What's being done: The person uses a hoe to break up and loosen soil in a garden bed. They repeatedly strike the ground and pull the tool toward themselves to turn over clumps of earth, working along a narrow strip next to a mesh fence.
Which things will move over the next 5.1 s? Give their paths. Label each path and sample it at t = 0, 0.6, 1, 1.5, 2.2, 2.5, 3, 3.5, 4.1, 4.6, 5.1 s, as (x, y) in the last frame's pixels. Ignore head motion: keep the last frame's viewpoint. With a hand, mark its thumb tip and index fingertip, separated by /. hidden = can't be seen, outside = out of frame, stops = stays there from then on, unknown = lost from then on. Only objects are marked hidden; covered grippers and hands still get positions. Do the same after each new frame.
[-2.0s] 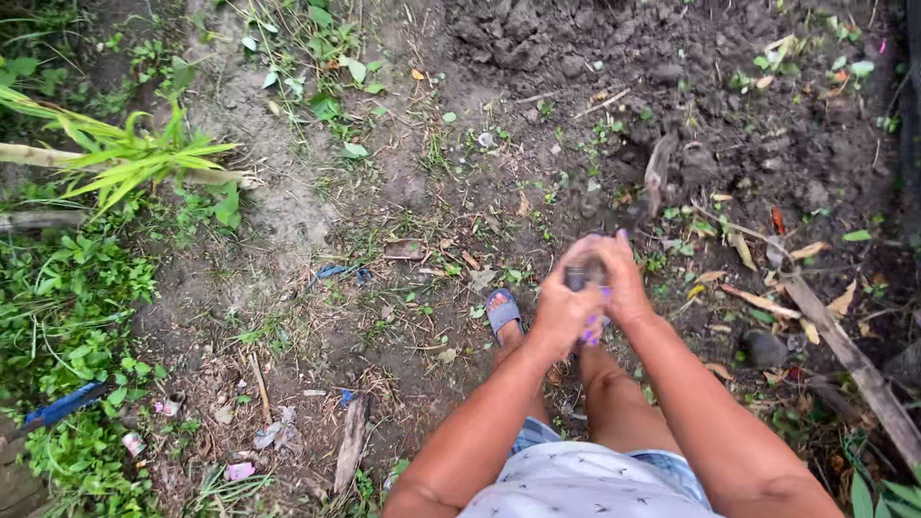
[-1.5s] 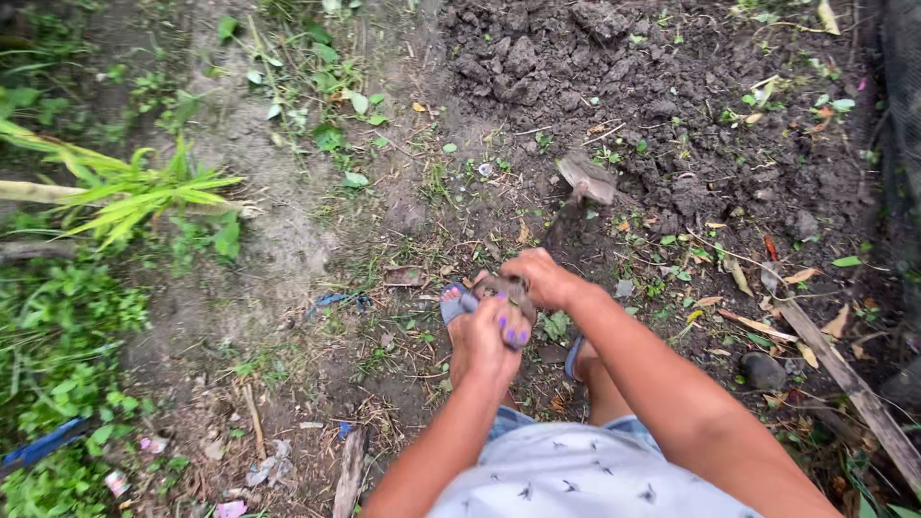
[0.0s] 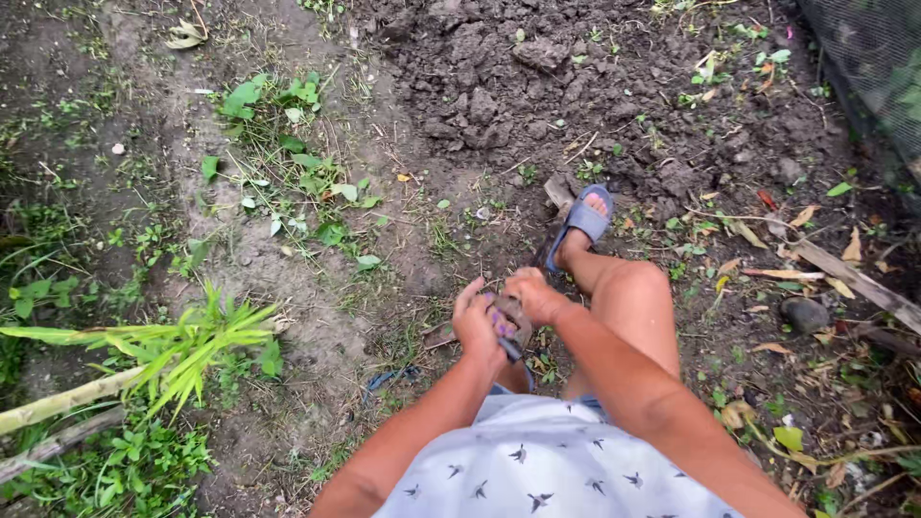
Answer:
short metal shovel with D-grip: (543, 259) (540, 222) (516, 232) (518, 245) (468, 220) (468, 243) (458, 241) (453, 235) (451, 239) (448, 256) (466, 218)
left hand: (489, 294)/(484, 279) (481, 247)/(473, 230) (462, 264)/(450, 256) (477, 303)/(477, 299) (428, 288)/(423, 258) (422, 311)/(421, 300) (415, 309)/(413, 311) (393, 272)/(394, 262) (377, 286)/(380, 275) (395, 325)/(398, 327) (456, 270)/(456, 274)
right hand: (509, 312)/(511, 304) (504, 288)/(507, 276) (506, 289)/(490, 265) (516, 302)/(495, 286) (468, 283)/(451, 272) (476, 303)/(463, 302) (480, 303)/(467, 297) (463, 280)/(455, 272) (451, 304)/(448, 297) (440, 319)/(435, 294) (486, 254)/(478, 243)

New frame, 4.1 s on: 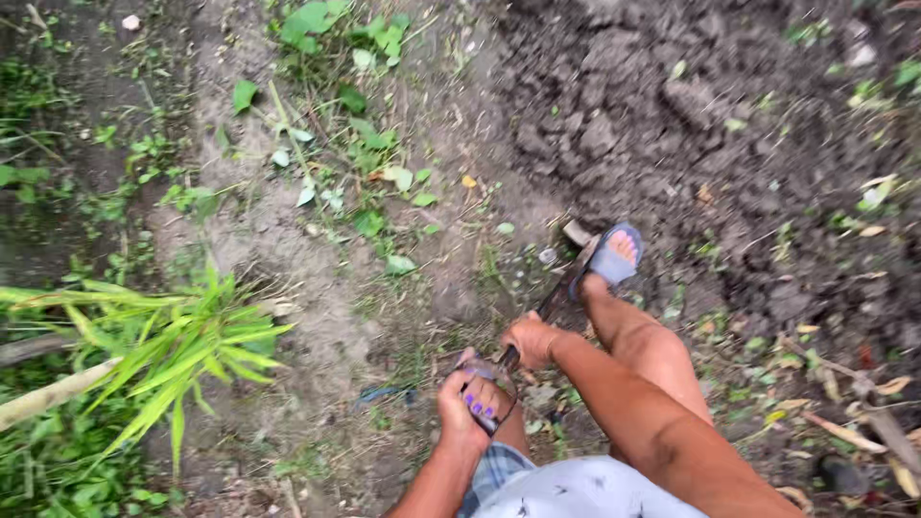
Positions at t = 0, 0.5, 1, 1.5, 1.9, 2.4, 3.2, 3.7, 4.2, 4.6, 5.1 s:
short metal shovel with D-grip: (547, 307) (518, 299) (580, 297) (553, 317) (492, 323) (490, 312) (502, 331) (497, 306) (543, 312) (522, 346) (520, 343)
left hand: (468, 368)/(471, 352) (450, 372)/(454, 375) (573, 380)/(562, 373) (518, 423)/(506, 373) (448, 410)/(445, 427) (445, 376)/(446, 398) (458, 416)/(458, 393) (449, 408)/(451, 398) (580, 445)/(546, 391) (497, 476)/(484, 433) (489, 454)/(489, 473)
right hand: (520, 365)/(515, 355) (491, 360)/(488, 329) (578, 328)/(571, 312) (556, 356)/(541, 343) (500, 361)/(489, 353) (506, 337)/(489, 328) (521, 363)/(516, 365) (493, 377)/(478, 356) (554, 368)/(549, 358) (524, 407)/(514, 395) (524, 390)/(516, 389)

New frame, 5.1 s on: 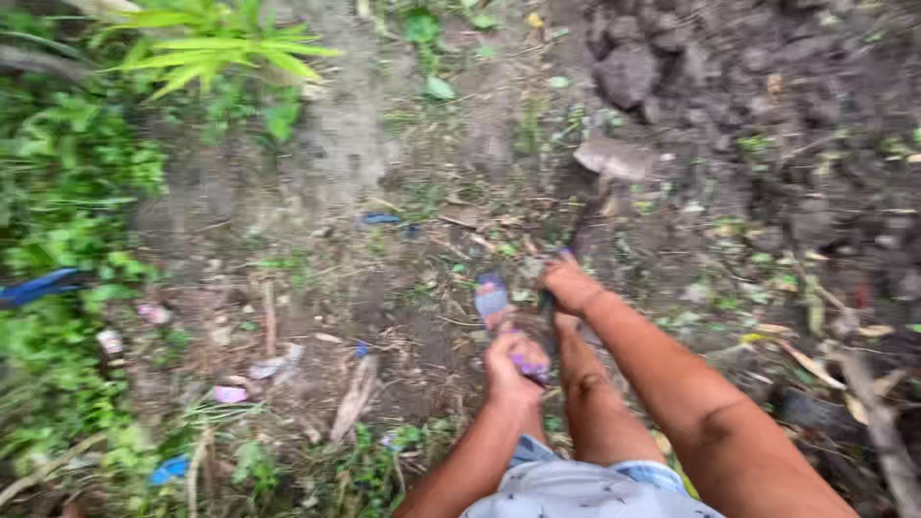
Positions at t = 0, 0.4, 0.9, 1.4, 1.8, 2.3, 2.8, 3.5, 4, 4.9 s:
short metal shovel with D-grip: (577, 240) (583, 245) (579, 238) (573, 223) (556, 224) (604, 220) (646, 259) (618, 276) (648, 280) (638, 261)
left hand: (517, 331)/(510, 349) (531, 298)/(524, 303) (513, 287)/(508, 305) (502, 275)/(499, 288) (487, 292)/(486, 308) (589, 283)/(580, 296) (615, 374)/(617, 364) (559, 337)/(551, 347) (579, 332)/(579, 344) (569, 320)/(571, 332)
right hand: (555, 298)/(545, 296) (566, 285)/(558, 269) (563, 273)/(556, 264) (553, 266)/(548, 260) (540, 284)/(524, 255) (595, 254)/(588, 248) (623, 327)/(603, 300) (584, 311)/(577, 295) (614, 321)/(599, 301) (607, 313)/(595, 304)

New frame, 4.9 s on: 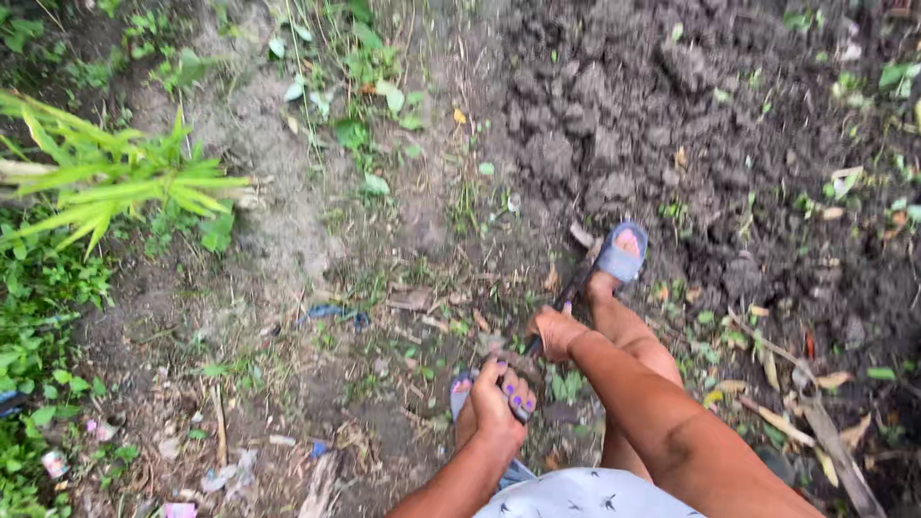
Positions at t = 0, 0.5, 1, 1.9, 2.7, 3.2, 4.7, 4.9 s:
short metal shovel with D-grip: (564, 299) (551, 284) (592, 277) (643, 260) (585, 225) (512, 295) (471, 316) (484, 301)
left hand: (501, 364)/(503, 376) (480, 355)/(478, 371) (580, 335)/(582, 340) (645, 345)/(619, 302) (601, 294)/(570, 257) (474, 379)/(471, 407) (442, 391)/(442, 410) (442, 376)/(441, 397)
right hand: (550, 351)/(539, 344) (524, 342)/(523, 306) (584, 300)/(590, 293) (634, 292)/(622, 273) (588, 241)/(581, 232) (509, 350)/(487, 341) (486, 361)/(476, 362) (489, 348)/(481, 341)

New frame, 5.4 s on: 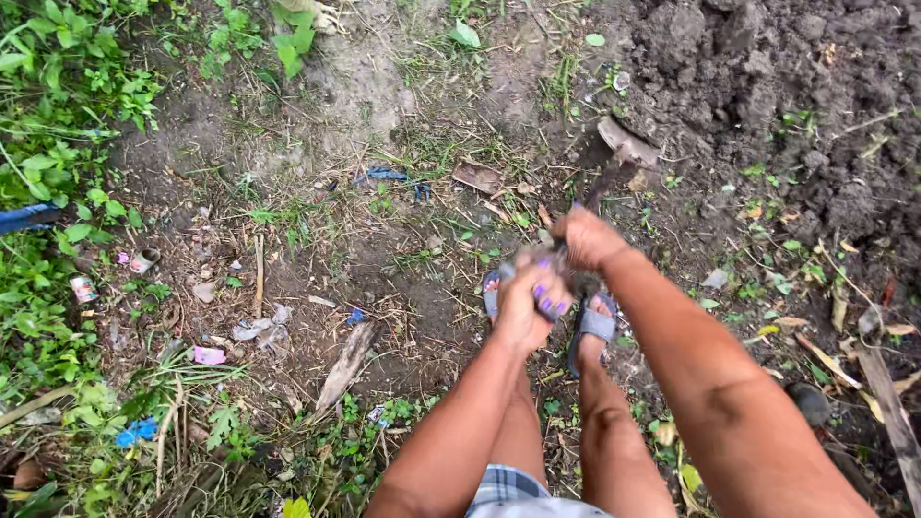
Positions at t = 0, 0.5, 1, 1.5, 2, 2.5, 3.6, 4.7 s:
short metal shovel with D-grip: (589, 204) (647, 231) (621, 255) (649, 263) (730, 258) (738, 297) (705, 270) (829, 361)
left hand: (543, 265)/(533, 269) (624, 350)/(617, 291) (561, 328)/(552, 348) (657, 423)/(670, 356) (742, 312)/(768, 300) (721, 420)/(721, 403) (650, 402)/(662, 390) (806, 472)/(819, 455)
right hand: (565, 255)/(559, 245) (604, 297)/(600, 278) (586, 307)/(571, 288) (626, 307)/(610, 275) (687, 240)/(688, 232) (676, 315)/(685, 310) (627, 312)/(636, 303) (734, 353)/(731, 333)

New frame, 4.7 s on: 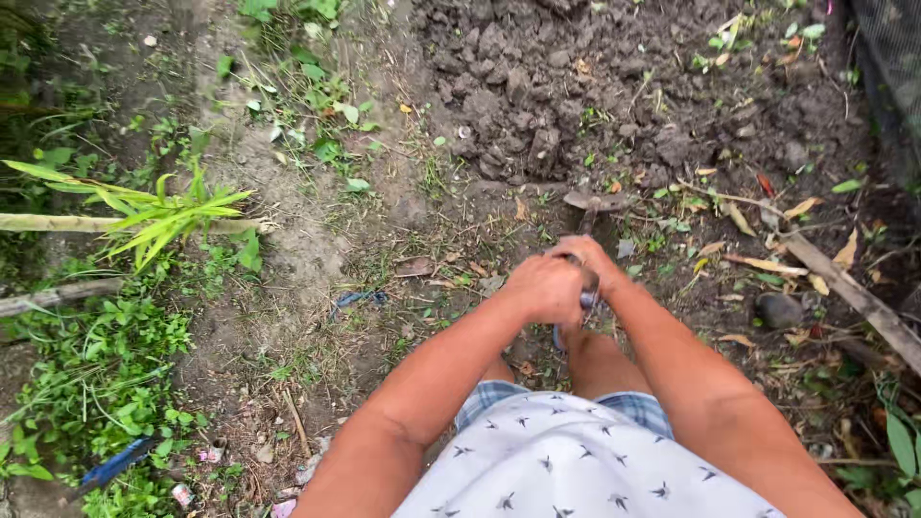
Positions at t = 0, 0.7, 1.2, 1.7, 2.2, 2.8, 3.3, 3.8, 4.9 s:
short metal shovel with D-grip: (584, 239) (582, 252) (589, 248) (593, 219) (609, 232) (559, 243) (571, 222) (612, 245) (635, 205)
left hand: (571, 313)/(583, 300) (573, 319)/(588, 297) (585, 290)/(600, 265) (594, 255)/(608, 231) (627, 263)/(638, 244) (534, 344)/(536, 298) (532, 320)/(555, 274) (596, 331)/(622, 292) (607, 253)/(635, 218)
right hand: (562, 274)/(553, 262) (571, 261)/(559, 252) (578, 273)/(582, 233) (565, 236)/(562, 223) (615, 247)/(608, 237) (536, 316)/(523, 309) (538, 277)/(537, 274) (585, 300)/(592, 291) (600, 250)/(601, 231)

